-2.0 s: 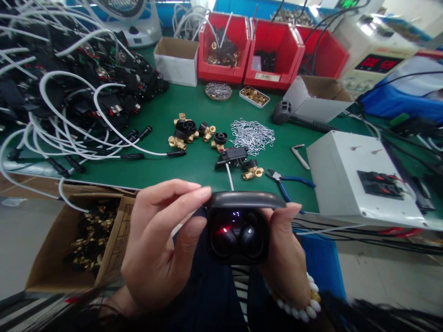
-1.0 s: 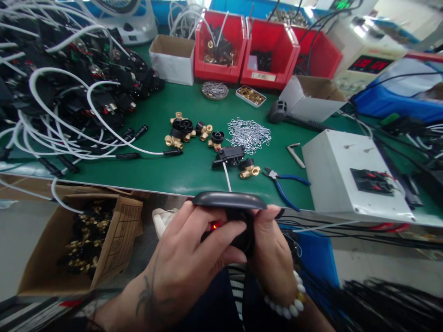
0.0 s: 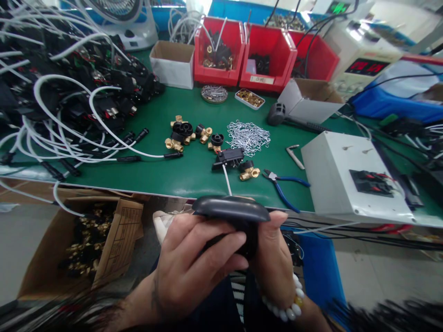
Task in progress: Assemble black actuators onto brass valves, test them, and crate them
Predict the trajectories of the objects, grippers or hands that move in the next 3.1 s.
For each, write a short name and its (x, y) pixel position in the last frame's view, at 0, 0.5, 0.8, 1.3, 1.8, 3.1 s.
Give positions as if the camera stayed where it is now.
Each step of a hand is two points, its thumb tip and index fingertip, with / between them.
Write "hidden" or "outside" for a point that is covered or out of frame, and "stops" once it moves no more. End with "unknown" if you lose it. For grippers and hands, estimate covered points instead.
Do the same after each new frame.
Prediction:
left hand: (240, 251)/(241, 239) (230, 265)/(219, 227) unknown
right hand: (273, 203)/(217, 200) (273, 200)/(219, 208) (271, 200)/(220, 198) (275, 197)/(220, 200) (281, 195)/(222, 202) (213, 243)/(223, 191)

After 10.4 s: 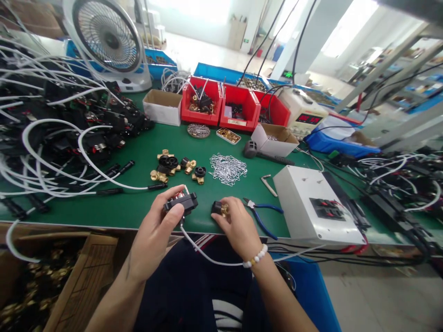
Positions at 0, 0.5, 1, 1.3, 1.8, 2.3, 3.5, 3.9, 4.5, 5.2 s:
black actuator with white cable: (181, 203) (190, 199) (191, 200) (191, 199) (190, 198) hidden (238, 212) (222, 207) (198, 196) (202, 200)
brass valve with black collar: (221, 208) (236, 229) (249, 240) (249, 239) (238, 236) (217, 240) (249, 254) (230, 236) (203, 213) (210, 221)
left hand: (180, 201)/(180, 188) (188, 192)/(191, 182) (188, 193)/(191, 182) (189, 194)/(192, 182) (184, 189)/(191, 180) unknown
right hand: (215, 213)/(217, 204) (222, 237)/(237, 214) (225, 245)/(241, 219) (225, 242)/(242, 217) (222, 248)/(236, 208) (225, 242)/(218, 218) (275, 197)/(242, 187) (253, 186)/(235, 184) (230, 189)/(228, 193) (234, 183)/(232, 180)

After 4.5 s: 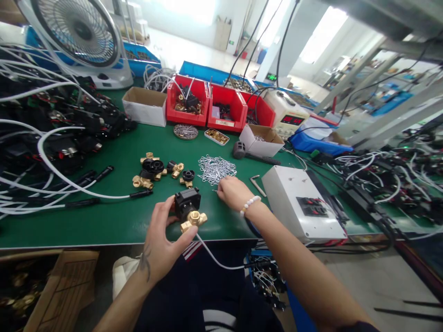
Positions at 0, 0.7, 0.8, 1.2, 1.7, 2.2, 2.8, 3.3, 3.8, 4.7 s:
black actuator with white cable: (187, 201) (191, 207) (188, 205) (187, 203) (187, 204) (188, 204) (188, 205) (189, 204) (188, 206) (202, 222)
brass valve with black collar: (193, 219) (200, 228) (196, 223) (192, 220) (192, 221) (193, 221) (192, 223) (193, 223) (195, 223) (212, 255)
silver wire retaining clip: hidden hidden hidden hidden hidden (230, 183) (225, 172) (221, 179) (213, 189) (203, 232)
left hand: (194, 223)/(180, 197) (199, 232)/(184, 197) (197, 227)/(182, 195) (193, 222)/(181, 194) (193, 224)/(182, 195) (192, 225)/(181, 195) (193, 226)/(181, 196) (193, 227)/(182, 196) (195, 227)/(181, 196) (215, 258)/(199, 203)
right hand: (220, 192)/(218, 196) (224, 187)/(222, 183) (225, 180)/(225, 178) (221, 184)/(215, 183) (217, 182)/(210, 175) (224, 186)/(223, 183) (226, 171)/(225, 169) (218, 187)/(212, 187) (214, 183)/(209, 181) (212, 223)/(208, 231)

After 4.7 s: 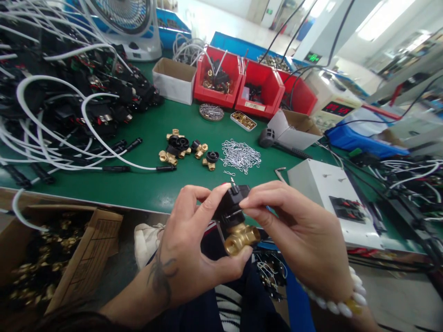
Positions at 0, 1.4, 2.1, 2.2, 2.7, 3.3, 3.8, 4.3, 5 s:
black actuator with white cable: (232, 202) (225, 194) (224, 194) (225, 194) (226, 196) stops
brass valve with black collar: (240, 236) (228, 215) (227, 215) (228, 216) (228, 218) (229, 218) stops
silver wire retaining clip: (237, 211) (228, 202) (225, 202) (226, 203) (226, 204) stops
blue-handled cutting pliers: hidden hidden (289, 188) (405, 176) (267, 201) (405, 180) (254, 210) (318, 195) (293, 200)
left hand: (241, 239)/(233, 182) (228, 220)/(224, 183) (227, 221)/(223, 183) (228, 222)/(224, 183) (228, 222)/(224, 184) (228, 223)/(226, 185) stops

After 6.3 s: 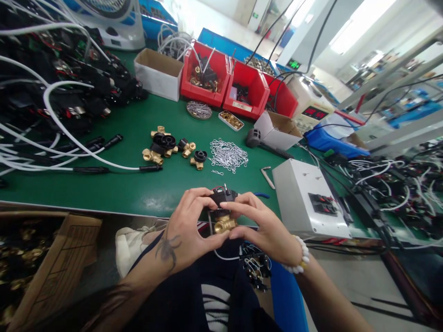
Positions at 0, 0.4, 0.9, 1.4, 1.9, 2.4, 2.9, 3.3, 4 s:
gray rubber mallet with black handle: (258, 139) (258, 139) (258, 140) (287, 90) (256, 197) (333, 171) (241, 203) (269, 191) (292, 186)
left hand: (221, 226)/(215, 210) (221, 221)/(213, 206) (221, 221)/(216, 185) (223, 220)/(215, 183) (225, 219)/(217, 183) stops
right hand: (226, 232)/(217, 206) (261, 175)/(258, 155) (263, 150)/(266, 145) (285, 116)/(281, 109) (273, 207)/(286, 230) (298, 191)/(289, 225) (262, 211)/(277, 235) (269, 206)/(281, 233) (273, 202)/(284, 234)

